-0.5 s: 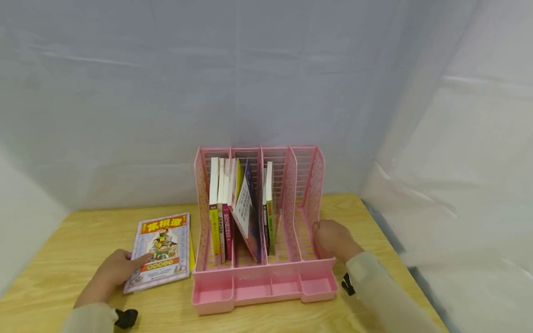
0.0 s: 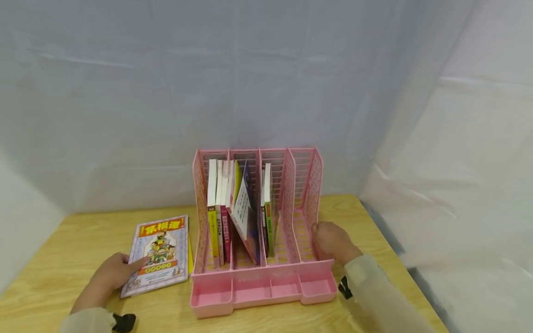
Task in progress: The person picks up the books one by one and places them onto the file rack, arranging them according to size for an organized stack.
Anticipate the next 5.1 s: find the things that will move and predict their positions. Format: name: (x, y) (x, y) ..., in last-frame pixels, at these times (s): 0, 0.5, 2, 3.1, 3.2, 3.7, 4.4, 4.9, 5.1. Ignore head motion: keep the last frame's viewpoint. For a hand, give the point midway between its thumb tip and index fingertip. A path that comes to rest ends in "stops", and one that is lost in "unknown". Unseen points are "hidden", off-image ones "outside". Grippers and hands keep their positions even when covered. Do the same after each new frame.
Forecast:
lavender book with red title banner: (158, 253) hidden (147, 231) (146, 230) (146, 230) (147, 231) (146, 231) (102, 222) (174, 219)
right hand: (307, 230) (307, 230) (309, 217) (302, 210) (303, 212) (304, 220) (313, 227) stops

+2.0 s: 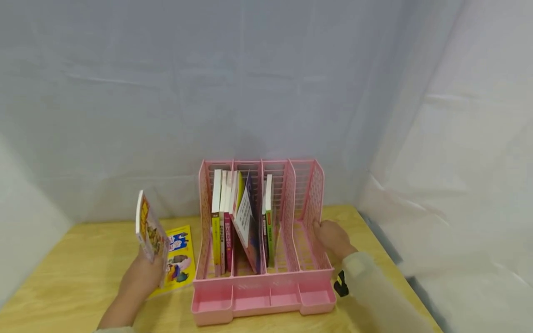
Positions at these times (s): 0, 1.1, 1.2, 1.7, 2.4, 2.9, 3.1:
lavender book with red title banner: (152, 236) (152, 235) (152, 235) (152, 235) (151, 236) (115, 222) (182, 220)
right hand: (308, 227) (302, 220) (303, 222) (304, 230) (313, 236) stops

